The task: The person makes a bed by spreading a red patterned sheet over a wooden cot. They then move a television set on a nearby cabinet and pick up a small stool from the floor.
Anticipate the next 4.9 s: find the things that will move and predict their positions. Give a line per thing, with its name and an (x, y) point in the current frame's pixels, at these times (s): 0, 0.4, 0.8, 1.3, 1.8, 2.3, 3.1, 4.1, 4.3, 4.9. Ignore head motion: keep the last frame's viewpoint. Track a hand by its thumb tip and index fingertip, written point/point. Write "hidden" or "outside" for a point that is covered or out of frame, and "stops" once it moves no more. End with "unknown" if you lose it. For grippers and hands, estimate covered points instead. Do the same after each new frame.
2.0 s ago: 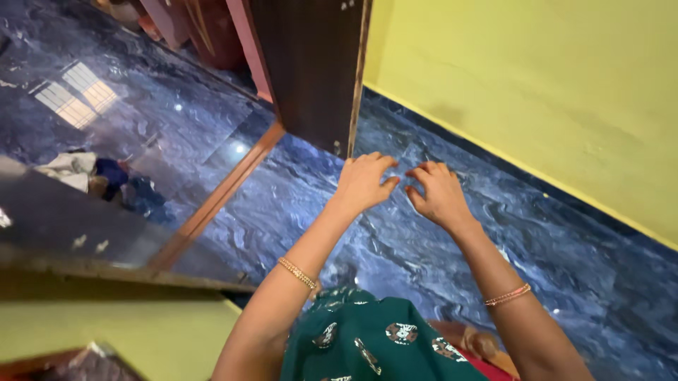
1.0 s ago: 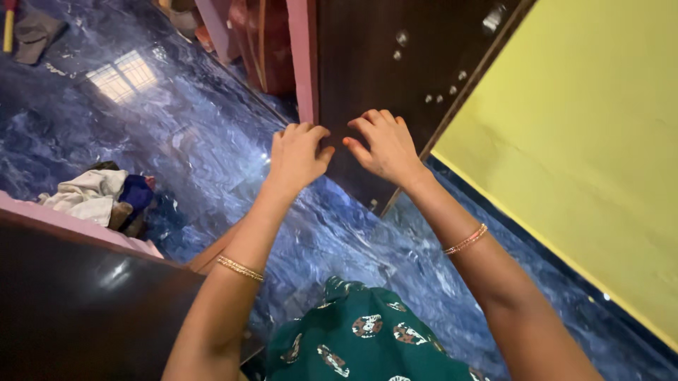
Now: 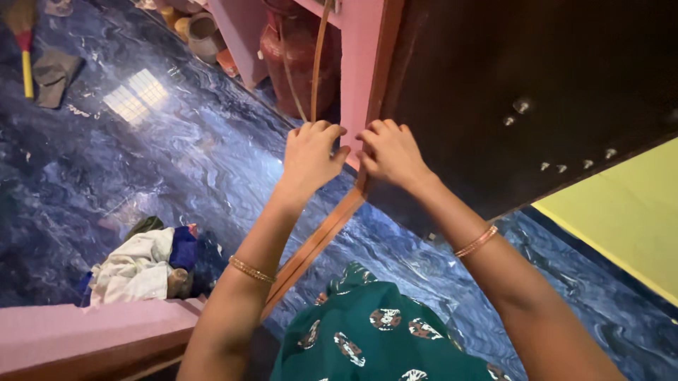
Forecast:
left hand: (347, 150)/(344, 134) (351, 142)/(349, 127) (336, 157)/(330, 143) (328, 196)/(315, 183) (367, 206)/(354, 194) (432, 193)/(413, 183) (498, 200)/(492, 182) outside outside outside
right hand: (361, 156)/(361, 139) (362, 154)/(361, 138) (347, 164)/(343, 149) (342, 201)/(337, 182) (383, 212)/(378, 195) (442, 202)/(439, 185) (508, 217)/(516, 203) outside outside outside

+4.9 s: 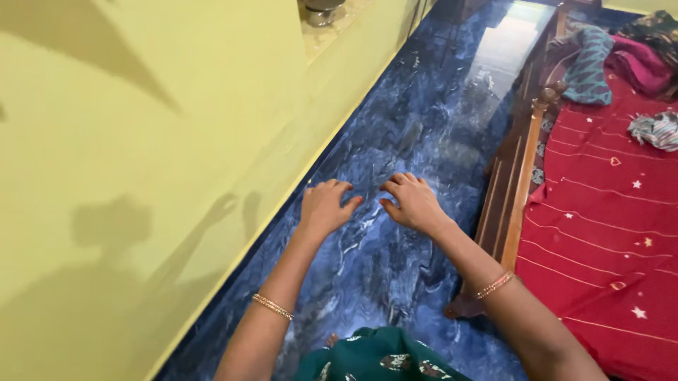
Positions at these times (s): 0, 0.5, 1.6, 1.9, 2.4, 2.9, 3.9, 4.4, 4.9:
left hand: (361, 200)/(351, 189) (387, 149)/(380, 140) (434, 34)/(431, 29) (432, 20)/(429, 17) outside outside outside outside outside
right hand: (383, 204)/(384, 190) (395, 152)/(396, 142) (452, 38)/(454, 32) (446, 26)/(448, 21) outside outside outside outside outside

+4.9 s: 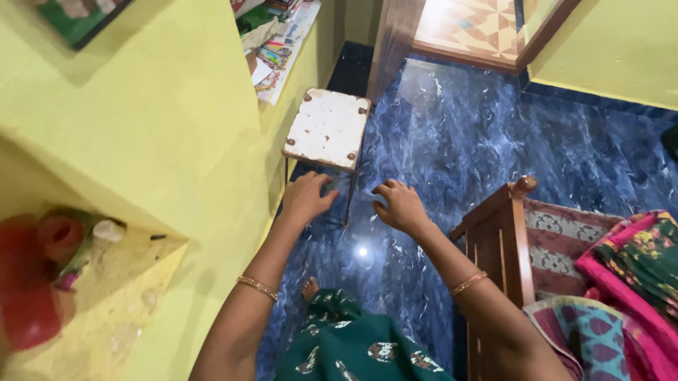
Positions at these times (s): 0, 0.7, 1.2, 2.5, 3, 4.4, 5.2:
left hand: (337, 194)/(328, 182) (327, 106)/(323, 101) (349, 56)/(342, 52) (304, 121)/(292, 121) (299, 127)/(291, 132) (293, 166)/(298, 179) (311, 155)/(315, 167)
right hand: (376, 203)/(376, 192) (361, 113)/(362, 104) (355, 61)/(355, 50) (360, 129)/(371, 116) (354, 106)/(364, 97) (346, 110)/(354, 101) (353, 105)/(359, 99)

